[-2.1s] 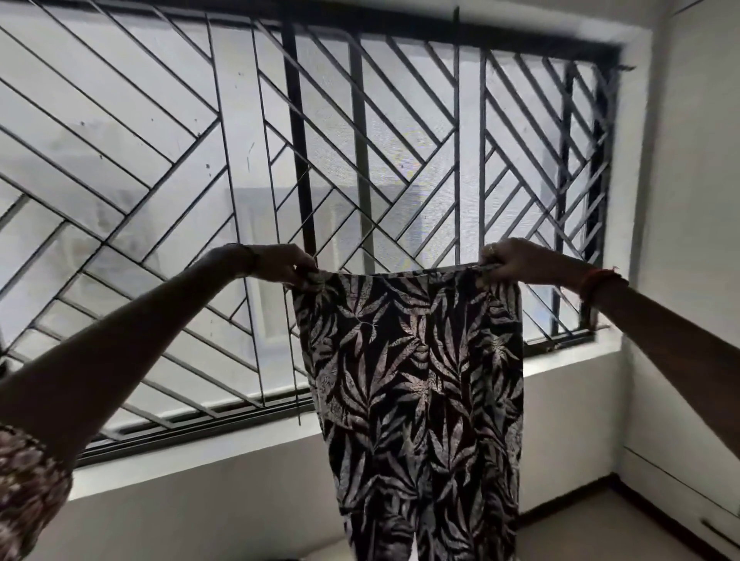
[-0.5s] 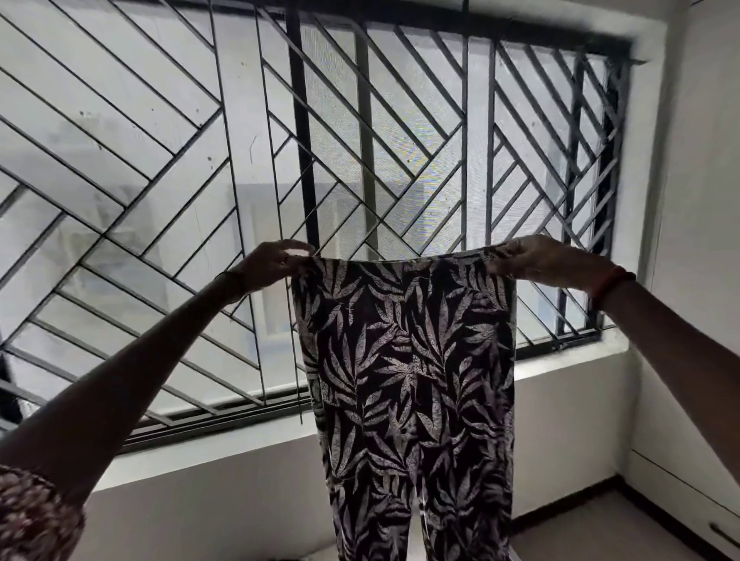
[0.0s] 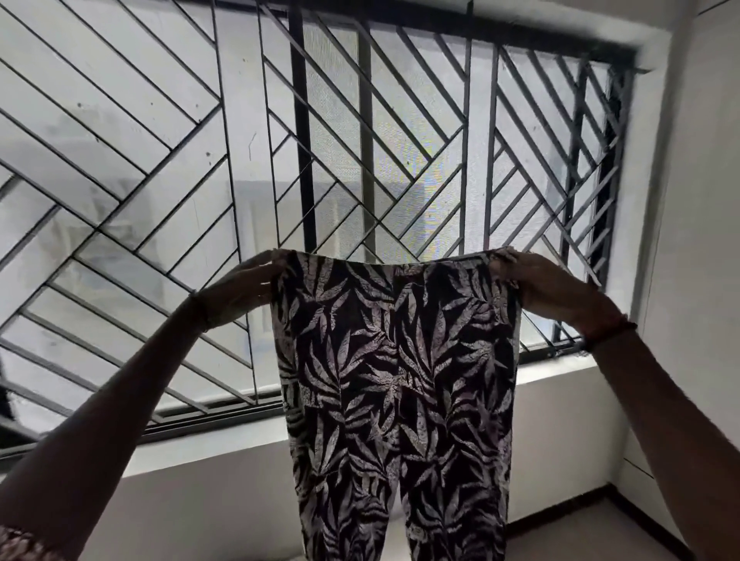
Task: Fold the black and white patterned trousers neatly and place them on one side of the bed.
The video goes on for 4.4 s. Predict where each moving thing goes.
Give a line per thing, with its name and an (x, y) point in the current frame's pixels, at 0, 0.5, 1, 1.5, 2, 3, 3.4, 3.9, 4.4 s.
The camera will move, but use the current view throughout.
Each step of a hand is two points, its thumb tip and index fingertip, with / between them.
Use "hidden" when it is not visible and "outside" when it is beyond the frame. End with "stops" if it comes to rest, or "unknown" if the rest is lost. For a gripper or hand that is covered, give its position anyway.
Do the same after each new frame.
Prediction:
black and white leaf-patterned trousers: (399, 393) (386, 434) (393, 436) (394, 433) (403, 455) (354, 456) (333, 479) (333, 476) (327, 476)
right hand: (494, 272)/(471, 266) (441, 315)/(440, 317) (389, 319)/(390, 322) (384, 303)/(383, 304) (409, 298)/(399, 304) (414, 396)/(418, 400) (383, 441)/(385, 430) (383, 452)/(393, 457) (360, 479)/(369, 482)

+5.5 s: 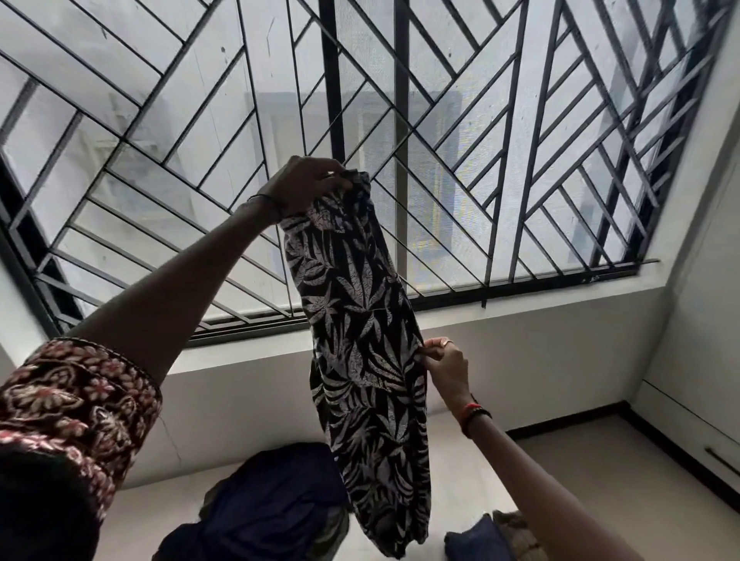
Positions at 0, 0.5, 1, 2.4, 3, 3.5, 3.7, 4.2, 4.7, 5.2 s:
black and white leaf-patterned trousers: (368, 359) (360, 363) (382, 395) (402, 384) (407, 375) (407, 363) (401, 393) (408, 496) (389, 442) (382, 379)
left hand: (346, 182)/(349, 175) (324, 188)/(323, 183) (286, 273)/(281, 269) (398, 289)/(401, 291) (389, 236)/(390, 238) (351, 235)/(350, 239) (328, 283)/(327, 278) (410, 405)/(424, 388) (415, 367)/(410, 371) (390, 295)/(388, 300)
right hand: (415, 354)/(423, 349) (418, 359)/(421, 354) (424, 366)/(420, 366) (411, 370)/(409, 354) (444, 423)/(441, 417) (474, 391)/(465, 389) (470, 385)/(464, 384) (422, 399)/(414, 404) (425, 410)/(429, 393) (444, 431)/(451, 439)

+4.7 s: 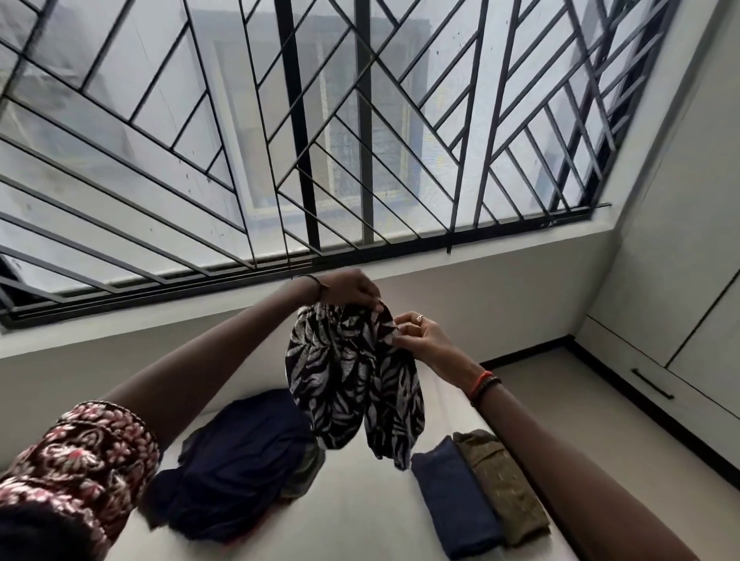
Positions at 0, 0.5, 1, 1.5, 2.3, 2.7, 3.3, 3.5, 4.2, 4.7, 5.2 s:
black and white leaf-patterned trousers: (355, 376) (347, 320) (353, 307) (353, 312) (329, 322) (331, 343) (389, 438) (410, 433) (394, 407) (382, 414) (373, 420)
left hand: (379, 306)/(375, 310) (352, 235)/(351, 241) (353, 215)/(346, 224) (362, 222)/(358, 228) (303, 245)/(301, 251) (290, 273)/(288, 277) (304, 318)/(303, 318) (338, 335)/(337, 327) (379, 333)/(367, 344) (373, 330)/(365, 318) (365, 345)/(366, 351)
right hand: (389, 345)/(393, 329) (408, 364)/(415, 372) (424, 365)/(426, 363) (403, 366)/(412, 381) (439, 350)/(439, 350) (460, 354)/(457, 352) (444, 339)/(448, 338) (433, 346)/(439, 346) (408, 350)/(414, 342) (376, 358)/(376, 343) (380, 386)/(362, 356)

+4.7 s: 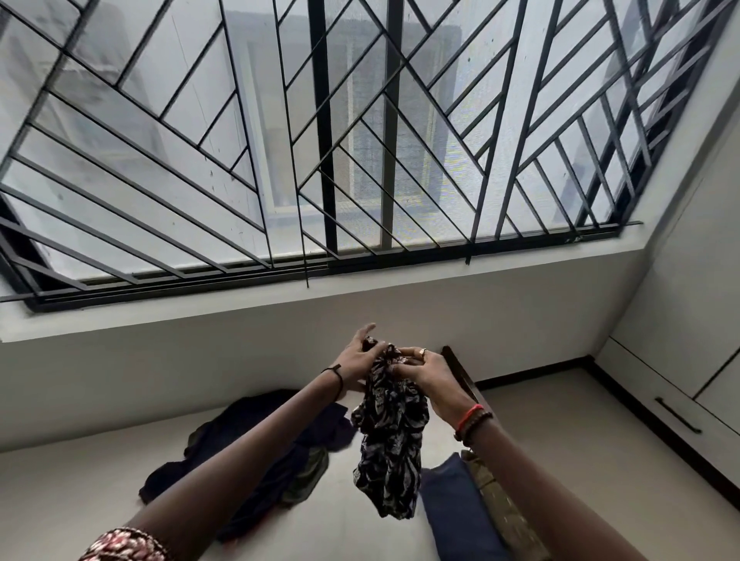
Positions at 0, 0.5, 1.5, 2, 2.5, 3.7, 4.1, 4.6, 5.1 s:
black and white leaf-patterned trousers: (391, 430) (382, 436) (389, 439) (393, 440) (392, 439) (356, 452) (368, 454) (367, 444) (364, 432)
left hand: (387, 342)/(379, 328) (378, 357)/(378, 363) (369, 357)/(376, 366) (369, 353)/(385, 364) (374, 356)/(391, 362) (361, 391)/(359, 381) (336, 422)/(348, 412) (349, 379)/(358, 372) (332, 478)/(346, 457)
right hand: (389, 372)/(390, 355) (391, 401)/(374, 368) (398, 372)/(391, 361) (381, 365)/(384, 361) (374, 371)/(382, 356) (388, 400)/(380, 378) (389, 427)/(377, 418) (396, 391)/(390, 389) (386, 468)/(369, 456)

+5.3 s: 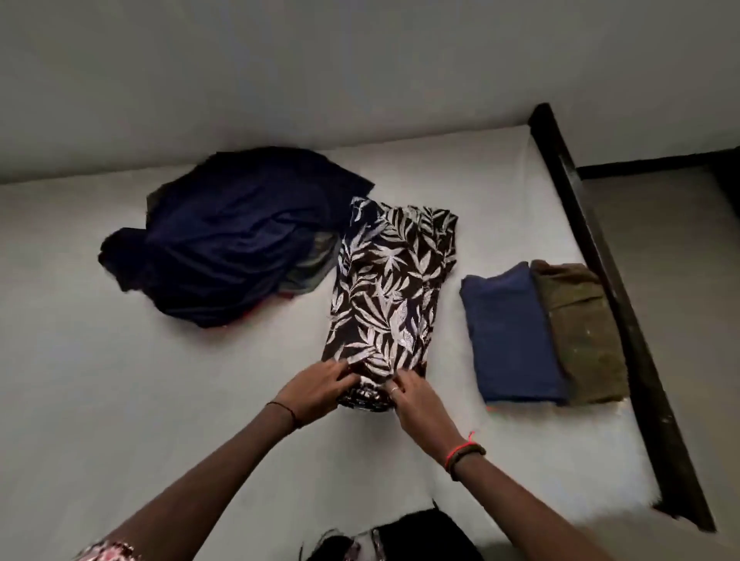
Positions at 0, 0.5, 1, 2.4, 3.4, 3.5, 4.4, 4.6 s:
black and white leaf-patterned trousers: (387, 301) (380, 363) (376, 364) (378, 354) (375, 393) (373, 391) (374, 379) (374, 351)
left hand: (328, 406)/(350, 387) (345, 475)/(337, 465) (329, 250)/(341, 242) (345, 266)/(341, 241) (322, 376)/(326, 370) (327, 351)/(336, 346) (341, 324)/(340, 312) (341, 290)/(347, 278)
right hand: (399, 397)/(388, 389) (381, 503)/(373, 472) (423, 262)/(426, 246) (424, 274)/(438, 252) (420, 388)/(415, 368) (413, 342)/(414, 329) (424, 334)/(434, 326) (430, 311)/(437, 301)

